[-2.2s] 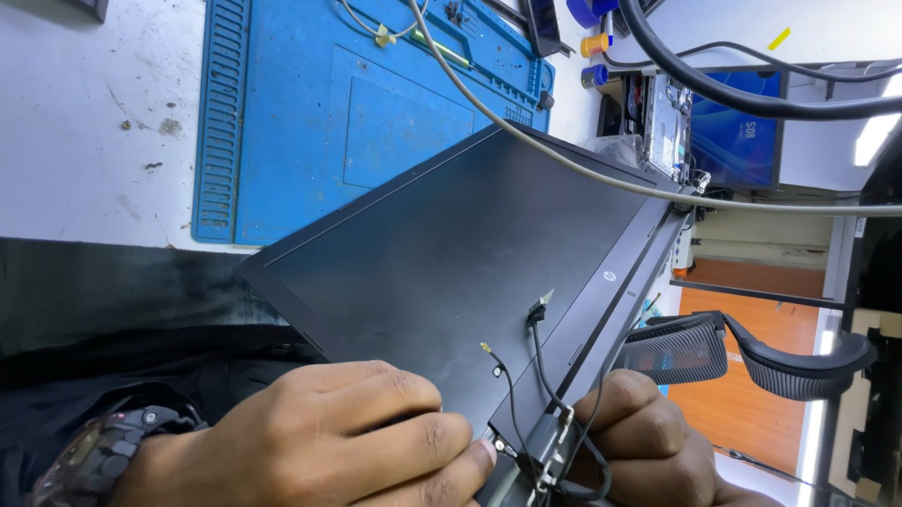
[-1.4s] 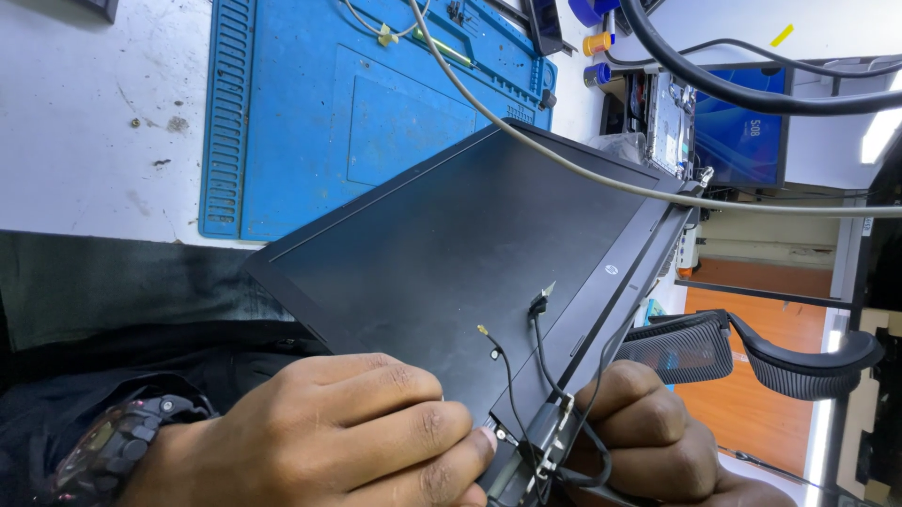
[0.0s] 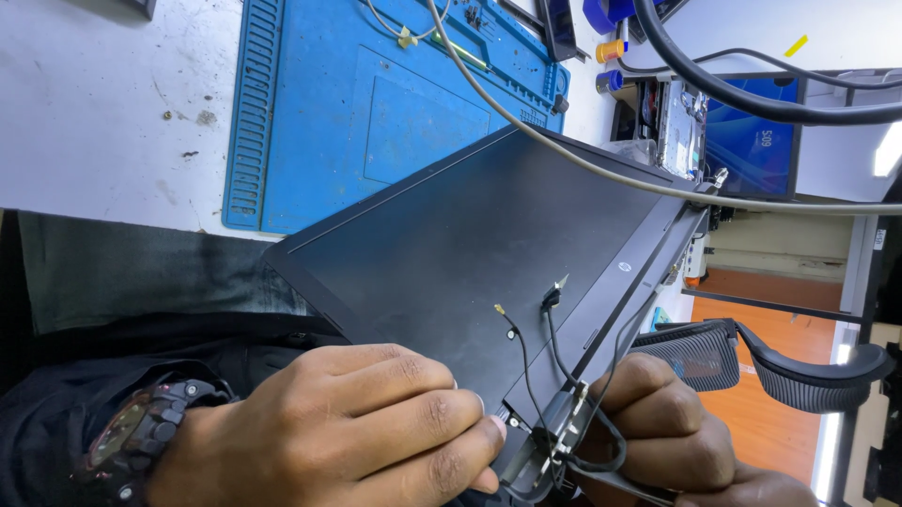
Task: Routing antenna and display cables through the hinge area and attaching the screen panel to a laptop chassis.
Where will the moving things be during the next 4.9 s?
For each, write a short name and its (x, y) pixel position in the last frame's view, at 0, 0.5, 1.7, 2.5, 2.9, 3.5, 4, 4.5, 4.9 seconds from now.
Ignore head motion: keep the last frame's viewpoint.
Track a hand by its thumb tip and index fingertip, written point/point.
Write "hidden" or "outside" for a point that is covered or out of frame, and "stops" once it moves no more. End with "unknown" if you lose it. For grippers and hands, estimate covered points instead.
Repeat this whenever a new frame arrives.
flat metal pry tool: (620, 486) (621, 487) (615, 488) (580, 496) (578, 488) (577, 487) (577, 490) (574, 488) (581, 492)
left hand: (501, 466)/(492, 440) (500, 473)/(493, 442) (493, 475)/(486, 441) (491, 477)/(486, 442) (494, 476)/(485, 444) (495, 474)/(486, 441) (497, 475)/(482, 443) (496, 482)/(501, 457) (507, 490)/(500, 458)
right hand: (560, 446)/(642, 497) (575, 437)/(671, 488) (570, 427)/(632, 483) (562, 457)/(607, 491) (597, 458)/(627, 500) (583, 455)/(604, 497) (603, 446)/(604, 496) (593, 447)/(604, 488) (587, 451)/(622, 497)

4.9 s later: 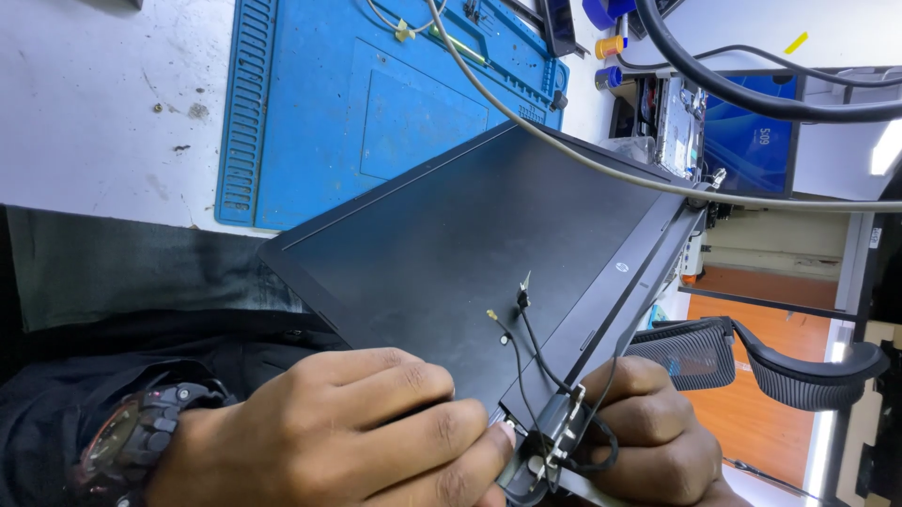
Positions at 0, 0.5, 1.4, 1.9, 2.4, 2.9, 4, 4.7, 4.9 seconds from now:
left hand: (507, 488)/(500, 456) (507, 484)/(507, 441) (507, 484)/(503, 446) (509, 486)/(505, 449) (500, 466)/(499, 447) (499, 468)/(496, 450) (504, 477)/(511, 447) (497, 472)/(503, 449) (501, 470)/(498, 444)
right hand: (587, 449)/(621, 494) (579, 437)/(623, 501) (569, 447)/(606, 502) (580, 445)/outside (589, 456)/(587, 487) (588, 457)/(592, 489) (574, 443)/(630, 500) (578, 472)/(572, 482) (595, 463)/(581, 484)

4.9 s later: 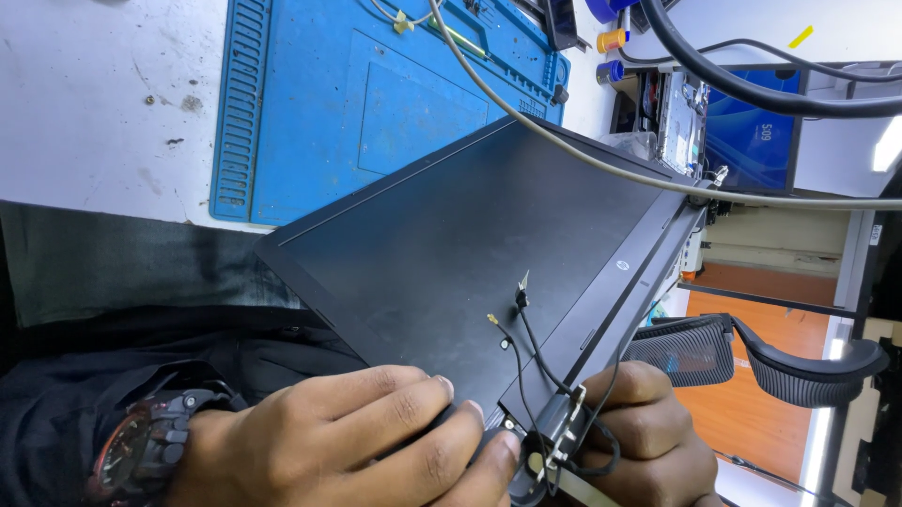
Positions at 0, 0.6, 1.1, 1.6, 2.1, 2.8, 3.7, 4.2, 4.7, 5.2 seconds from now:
flat metal pry tool: (576, 487) (573, 487) (568, 482) (563, 472) outside (602, 488) (586, 479) stops
left hand: (502, 471)/(499, 444) (507, 471)/(506, 447) (498, 472)/(506, 446) (504, 452)/(506, 440) (504, 468)/(495, 441) (505, 479)/(488, 445) stops
right hand: (597, 463)/(582, 483) (577, 470)/(576, 489) (549, 454)/(602, 501) (546, 455)/(615, 504) outside (630, 492)/outside (601, 496)/(633, 504) (597, 498)/outside (590, 491)/outside (593, 491)/outside

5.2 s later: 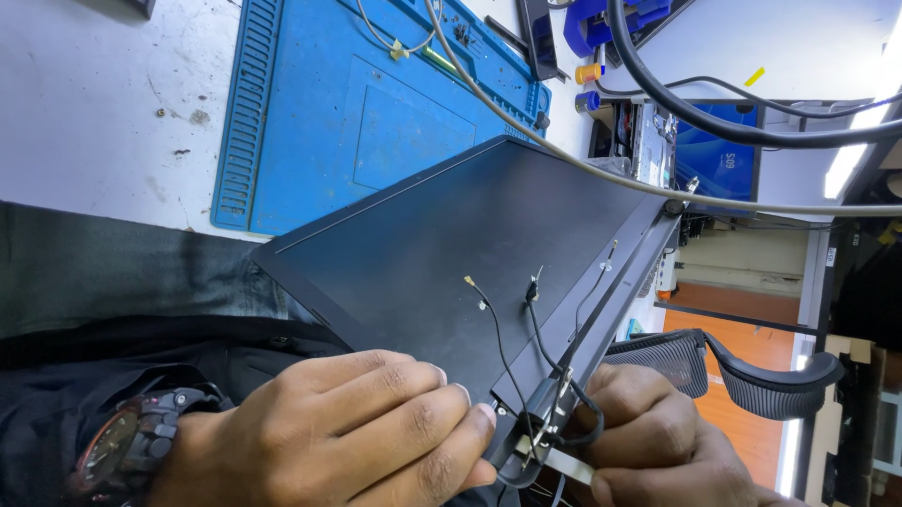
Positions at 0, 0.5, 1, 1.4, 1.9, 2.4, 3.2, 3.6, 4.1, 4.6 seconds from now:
right hand: (574, 475)/(611, 492) (577, 478)/(608, 493) (578, 474)/(609, 492) (571, 478)/(604, 493) (542, 462)/(575, 501) (573, 475)/(607, 495) (606, 493)/(598, 497) (577, 486)/(595, 493) (572, 453)/(605, 487) (552, 459)/(596, 495)

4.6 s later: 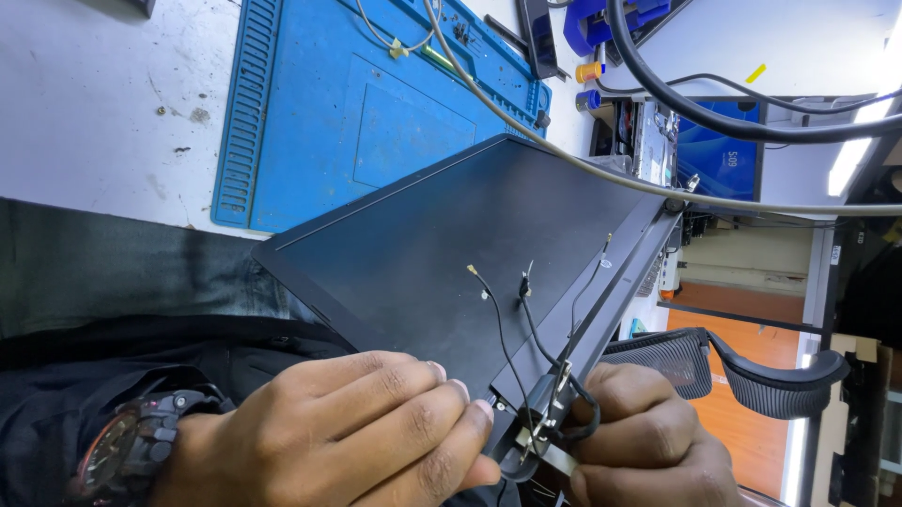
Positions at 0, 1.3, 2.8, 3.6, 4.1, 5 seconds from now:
left hand: (505, 467)/(481, 421) (498, 443)/(497, 432) (490, 457)/(483, 445) (484, 462)/(489, 443) (488, 461)/(493, 443) (487, 454)/(493, 440)
right hand: (549, 455)/(594, 491) (592, 460)/(612, 487) (555, 475)/(574, 488) (557, 460)/(579, 488) (550, 437)/(572, 491) (561, 436)/(599, 490)

